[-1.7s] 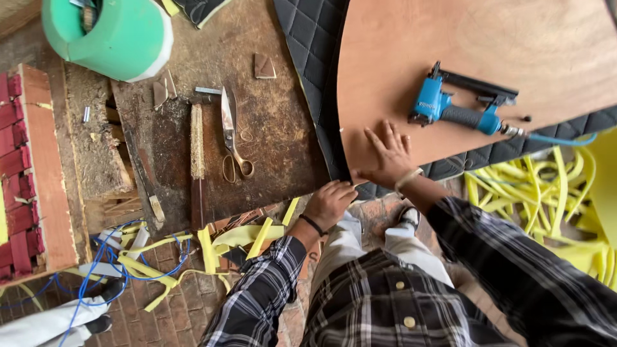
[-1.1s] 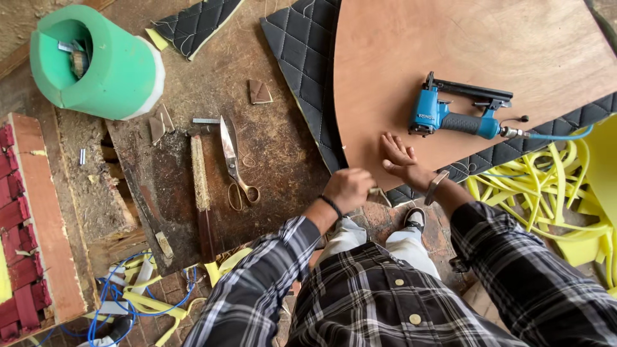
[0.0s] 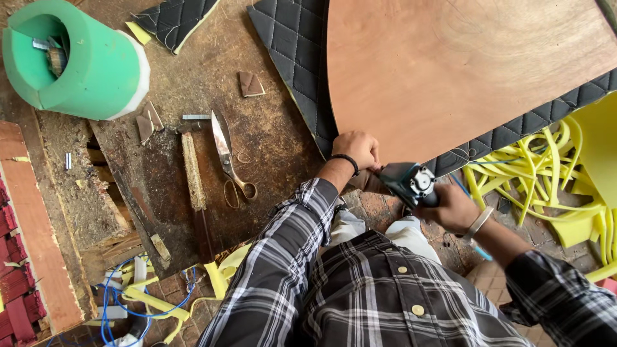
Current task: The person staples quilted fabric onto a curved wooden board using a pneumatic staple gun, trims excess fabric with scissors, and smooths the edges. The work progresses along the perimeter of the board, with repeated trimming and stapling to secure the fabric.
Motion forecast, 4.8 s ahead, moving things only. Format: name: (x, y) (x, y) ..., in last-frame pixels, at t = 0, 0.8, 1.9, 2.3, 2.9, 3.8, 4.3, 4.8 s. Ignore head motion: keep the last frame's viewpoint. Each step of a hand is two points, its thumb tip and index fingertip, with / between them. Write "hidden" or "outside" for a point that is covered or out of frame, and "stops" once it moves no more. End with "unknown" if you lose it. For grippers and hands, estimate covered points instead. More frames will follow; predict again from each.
blue pneumatic staple gun: (415, 186) (459, 176) outside outside outside outside outside outside
large black quilted fabric sheet: (301, 72) (309, 58) outside outside outside outside outside outside
left hand: (374, 167)/(372, 161) (384, 164)/(380, 156) outside outside outside outside outside outside
right hand: (417, 210)/(424, 204) (453, 205)/(468, 206) outside outside outside outside outside outside

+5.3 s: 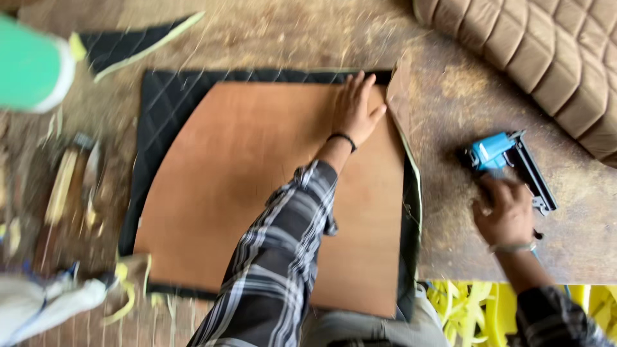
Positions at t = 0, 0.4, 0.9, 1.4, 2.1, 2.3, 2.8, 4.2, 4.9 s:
blue pneumatic staple gun: (503, 166) (503, 166) (503, 166) (503, 166) (503, 166) (489, 149) (401, 284) (403, 244) (360, 200)
curved wooden board: (280, 193) (280, 193) (280, 193) (280, 193) (280, 193) (280, 193) (280, 193) (325, 167) (304, 147)
large black quilted fabric sheet: (169, 116) (242, 268) (244, 277) (248, 280) (242, 253) (241, 254) (229, 252) (222, 61) (198, 46)
left hand: (390, 114)/(378, 84) (380, 247)/(349, 214) (379, 243)/(353, 213) (392, 253)/(359, 215) (365, 272)/(362, 213) (364, 273)/(362, 212) (349, 276)/(360, 215) (267, 168)/(251, 150) (243, 112)/(225, 101)
right hand: (476, 205)/(483, 185) (376, 265)/(379, 275) (378, 281)/(392, 290) (359, 286)/(365, 281) (454, 191)/(484, 167) (463, 166)/(492, 136) (407, 287)/(414, 279) (398, 262)/(408, 225) (360, 224)/(365, 201)

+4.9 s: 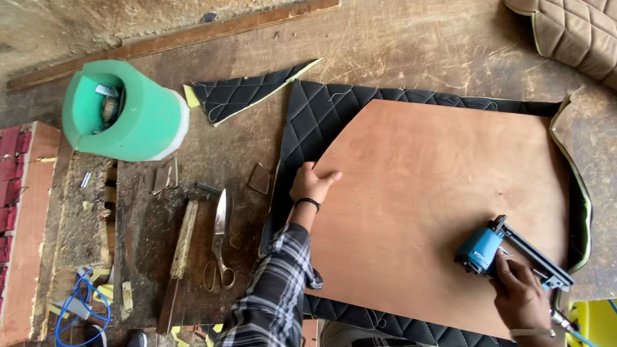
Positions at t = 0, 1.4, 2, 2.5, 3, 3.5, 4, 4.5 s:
blue pneumatic staple gun: (503, 256) (456, 241) stops
brass-handled scissors: (219, 241) (213, 239) (224, 215) (262, 254) (283, 311) (288, 269) (287, 224) (289, 207)
curved wooden board: (443, 207) (441, 221) stops
large black quilted fabric sheet: (316, 120) (253, 181) (253, 181) (253, 181) (282, 186) (290, 178) (304, 160) (309, 150)
left hand: (340, 176)/(313, 167) (234, 242)/(218, 228) (239, 234)/(240, 225) (283, 251)/(286, 250) (294, 228)/(284, 239) (290, 228)/(282, 239) (282, 227)/(269, 239) (263, 229)/(259, 240)
right hand: (491, 282)/(495, 255) outside (256, 341)/(259, 322) (257, 294)/(262, 296) (281, 345)/outside (281, 289)/(283, 308) (275, 249)/(281, 267) (279, 221)/(281, 240)

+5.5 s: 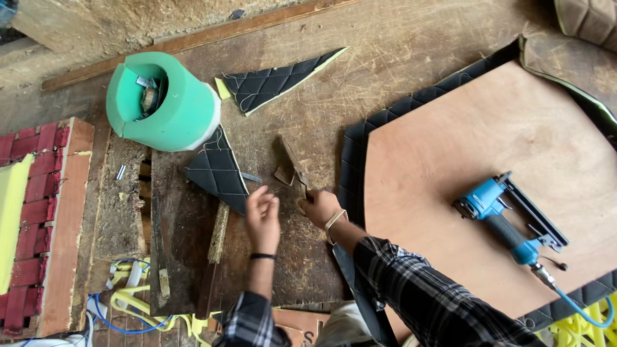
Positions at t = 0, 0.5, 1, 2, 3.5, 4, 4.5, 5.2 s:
blue pneumatic staple gun: (505, 222) (505, 222) (505, 222) (513, 206) (524, 238) (550, 242) (599, 241) (599, 241)
brass-handled scissors: (297, 175) (293, 178) (293, 178) (293, 178) (293, 178) (293, 178) (293, 178) (315, 163)
large black quilted fabric sheet: (354, 154) (381, 119) (399, 112) (397, 112) (373, 94) (384, 117) (376, 124) (351, 129)
broad triangular quilted fabric piece: (218, 172) (233, 187) stops
left hand: (272, 196)/(263, 187) (371, 153)/(363, 157) (375, 145)/(391, 144) (395, 156)/(383, 130) (360, 157)/(343, 126) (355, 299)/(332, 280) (418, 320)/(392, 292) (363, 315)/(360, 292)
right hand: (300, 203)/(306, 200) (361, 139)/(380, 160) (377, 138)/(381, 152) (500, 233)/(532, 209) (502, 255)/(519, 245) (513, 260)/(525, 211) (455, 269)/(455, 257) (318, 191)/(326, 179)

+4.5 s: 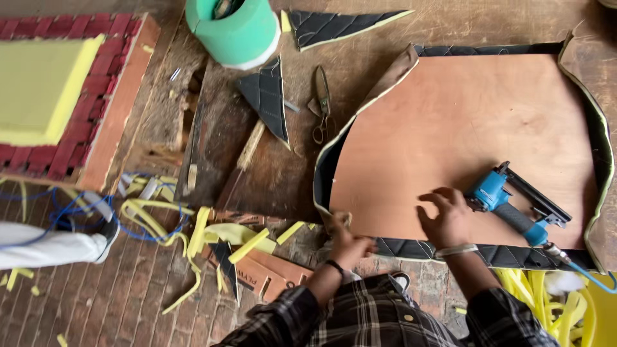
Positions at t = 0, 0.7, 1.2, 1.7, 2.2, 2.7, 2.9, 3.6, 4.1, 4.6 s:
brass-handled scissors: (323, 106) (332, 101) (352, 165) (420, 196) (411, 193) (427, 228) (406, 221) (401, 196) (429, 179) (393, 184)
large black quilted fabric sheet: (400, 67) (376, 63) (393, 72) (388, 71) (353, 154) (352, 164) (348, 161) (344, 150) stops
left hand: (373, 239)/(360, 217) (332, 219)/(335, 206) (338, 222)/(334, 219) (349, 218)/(344, 217) (360, 214)/(359, 216) (372, 225)/(367, 223) (365, 220)/(363, 220) (361, 207)/(359, 207) stops
right hand: (418, 204)/(421, 194) (329, 126)/(339, 118) (356, 185)/(369, 198) (449, 214)/(451, 193) (440, 193)/(433, 179) (451, 235)/(453, 221) (439, 231)/(442, 215) (436, 196)/(433, 184) (471, 187)/(474, 169) (421, 174)/(415, 165)

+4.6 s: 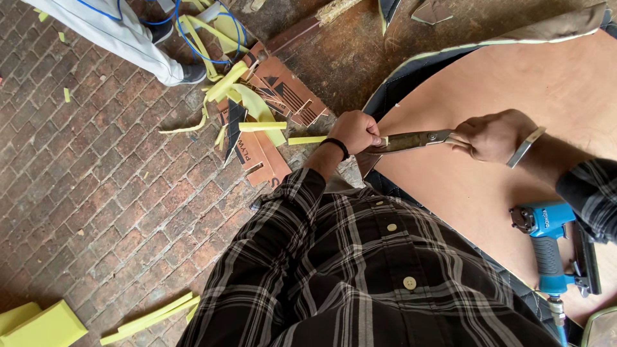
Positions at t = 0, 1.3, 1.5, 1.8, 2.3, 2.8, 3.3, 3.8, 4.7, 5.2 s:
brass-handled scissors: (424, 140) (377, 177) (392, 179) (443, 206) (433, 209) (411, 214) (399, 214) (349, 222) (316, 177) (331, 154)
large black quilted fabric sheet: (410, 79) (415, 88) (419, 79) (416, 80) (422, 87) (424, 87) (426, 82) (408, 72) (415, 77) (427, 72)
left hand: (380, 141)/(376, 138) (340, 149)/(343, 144) (328, 141)/(326, 135) (382, 176)/(367, 155) (386, 178)/(377, 174) (383, 183)/(374, 184) (370, 177)/(366, 174) (358, 158)/(368, 150) (366, 140)/(378, 128) (365, 135)/(374, 120)
right hand: (458, 150)/(459, 138) (382, 201)/(379, 215) (403, 213)/(406, 226) (460, 232)/(463, 244) (447, 239)/(454, 245) (422, 250)/(427, 258) (400, 250)/(412, 266) (344, 254)/(335, 273) (306, 204)/(277, 197) (313, 172)/(292, 166)

